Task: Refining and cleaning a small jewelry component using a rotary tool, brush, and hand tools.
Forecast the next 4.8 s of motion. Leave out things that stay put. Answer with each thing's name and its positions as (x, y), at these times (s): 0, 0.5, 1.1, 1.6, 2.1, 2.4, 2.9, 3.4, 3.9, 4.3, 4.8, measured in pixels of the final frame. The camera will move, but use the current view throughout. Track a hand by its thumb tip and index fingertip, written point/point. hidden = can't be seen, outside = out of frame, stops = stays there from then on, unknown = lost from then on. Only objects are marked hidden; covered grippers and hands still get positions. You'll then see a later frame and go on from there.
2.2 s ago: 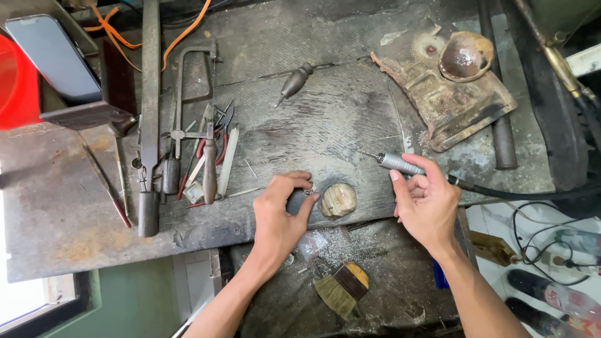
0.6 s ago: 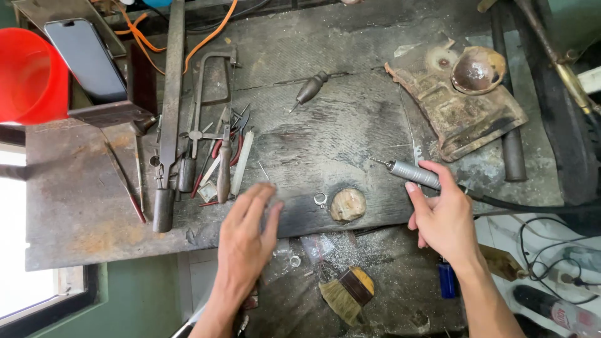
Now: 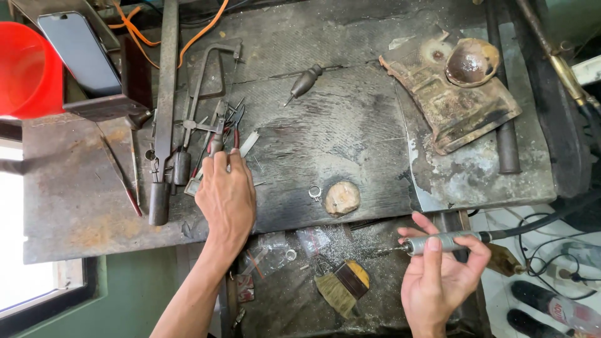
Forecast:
silver rotary tool handpiece: (443, 242) (423, 235) (428, 236) (463, 216) (431, 182) (428, 188) (423, 193) (417, 193) stops
small silver ring: (315, 192) (315, 192) (315, 192) (330, 188) (346, 183) stops
flat white stick: (247, 146) (352, 230) (323, 205) (235, 165) stops
left hand: (240, 158)/(232, 155) (344, 248)/(345, 236) (315, 226)/(313, 211) (322, 209)/(327, 189) (343, 190)/(347, 179) (339, 188)/(346, 183) (339, 186)/(342, 186) stops
right hand: (432, 240)/(457, 237) (400, 235)/(429, 228) (411, 235)/(437, 223) (453, 215)/(474, 201) (422, 186)/(442, 173) (413, 194)/(439, 186) (407, 200)/(434, 190) (403, 199)/(429, 190) stops

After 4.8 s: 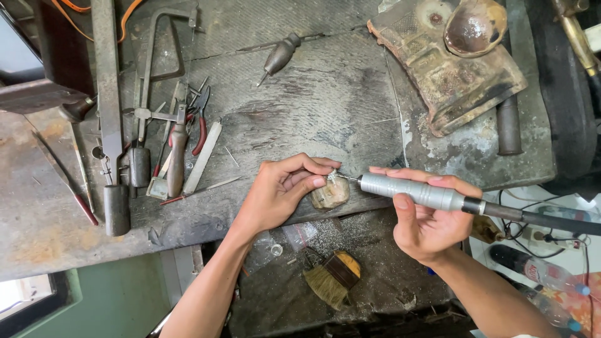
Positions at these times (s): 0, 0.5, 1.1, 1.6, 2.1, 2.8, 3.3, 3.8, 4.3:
silver rotary tool handpiece: (416, 193) (414, 190) (413, 191) (411, 190) (408, 193) (429, 196) (418, 197) (413, 195) (411, 189)
right hand: (398, 194)/(430, 186) (385, 192)/(414, 179) (383, 192)/(413, 178) (379, 195)/(409, 177) (375, 194)/(409, 178) (398, 197)/(435, 183) (399, 201)/(426, 189) (385, 196)/(411, 182) (379, 191)/(407, 175)

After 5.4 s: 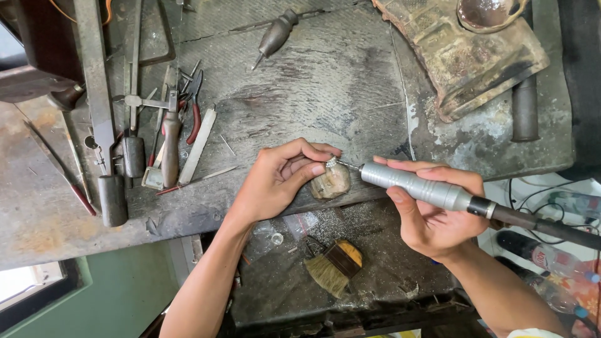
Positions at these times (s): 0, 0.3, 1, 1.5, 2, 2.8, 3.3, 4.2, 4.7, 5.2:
silver rotary tool handpiece: (420, 188) (416, 185) (411, 183) (407, 184) (409, 181) (415, 181) (406, 184) (406, 183) (418, 187) (413, 184)
right hand: (391, 188)/(423, 176) (386, 188)/(420, 175) (375, 185)/(405, 167) (370, 184)/(400, 166) (372, 182)/(402, 163) (382, 185)/(414, 166) (368, 184)/(399, 165) (366, 185)/(395, 165) (379, 188)/(414, 169) (374, 185)/(407, 167)

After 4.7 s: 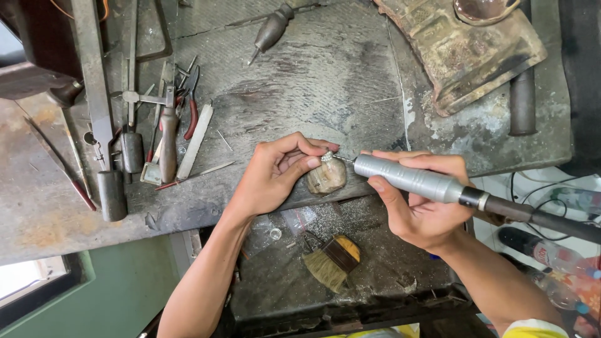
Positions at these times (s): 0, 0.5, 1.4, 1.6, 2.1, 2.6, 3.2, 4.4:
silver rotary tool handpiece: (412, 179) (408, 176) (402, 176) (403, 177) (436, 183) (441, 152) (436, 148) (433, 149)
small silver ring: (327, 157) (327, 155) (326, 157) (326, 157) (328, 156) (325, 154) (310, 142) (293, 170)
left hand: (319, 159)/(320, 161) (320, 160)/(321, 161) (320, 160)/(321, 162) (320, 160)/(319, 163) (319, 160)/(320, 162) (318, 162)/(321, 154) (300, 145)/(307, 134) (299, 186)/(288, 147)
right hand: (374, 181)/(408, 162) (369, 178)/(402, 160) (361, 178)/(392, 156) (361, 176)/(393, 157) (393, 180)/(430, 161) (414, 154)/(452, 140) (412, 148)/(448, 135) (409, 152)/(442, 135)

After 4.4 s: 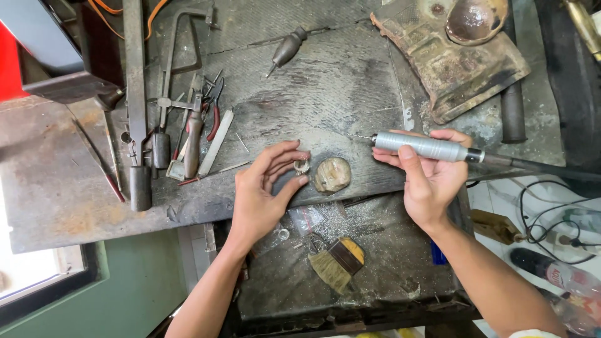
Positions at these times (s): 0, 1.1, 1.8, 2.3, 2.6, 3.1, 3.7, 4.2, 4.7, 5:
silver rotary tool handpiece: (424, 147) (423, 150) (403, 188) (402, 188) (418, 171) (430, 158) (429, 153) (427, 153) (421, 164) (420, 170)
small silver ring: (301, 166) (297, 178) (297, 178) (297, 178) (297, 178) (311, 166) (334, 161) stops
flat white stick: (215, 143) (215, 143) (320, 180) (308, 175) (227, 137) (219, 143) stops
left hand: (307, 180)/(298, 144) (252, 169)/(242, 151) (317, 203)/(311, 180) (303, 193)/(298, 173) (233, 145)/(229, 130) (316, 178)/(315, 154) (335, 176)/(338, 157) (338, 172)/(339, 158) (327, 164)/(333, 158) (326, 165)/(335, 155)
right hand: (404, 150)/(433, 135) (400, 152)/(428, 137) (378, 195)/(403, 177) (377, 195)/(403, 179) (394, 175)/(423, 161) (413, 157)/(440, 148) (416, 152)/(443, 142) (415, 152)/(440, 142) (403, 164)/(432, 156) (400, 170)/(431, 161)

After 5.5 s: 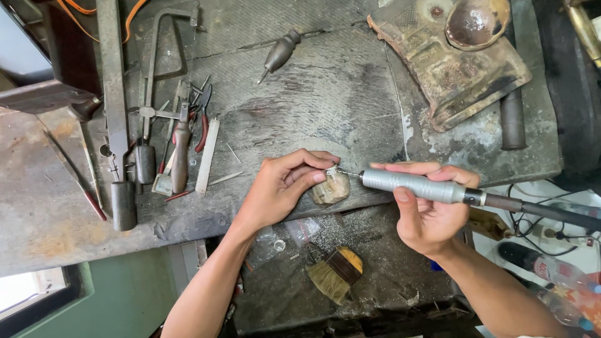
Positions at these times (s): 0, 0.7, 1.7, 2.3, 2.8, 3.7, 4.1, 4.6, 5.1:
silver rotary tool handpiece: (417, 187) (415, 188) (412, 188) (410, 186) (407, 186) (407, 186) (438, 189) (433, 184) (413, 190)
left hand: (325, 176)/(331, 167) (324, 173)/(330, 169) (325, 174)/(330, 171) (325, 174)/(329, 172) (326, 174)/(322, 177) (326, 174)/(323, 177) (323, 170)/(326, 172) stops
right hand: (396, 188)/(426, 178) (393, 188)/(425, 180) (382, 186)/(413, 174) (374, 184)/(402, 169) (374, 188)/(405, 171) (373, 189)/(403, 170) (408, 187)/(449, 181) (417, 188)/(450, 181) (392, 189)/(424, 182)

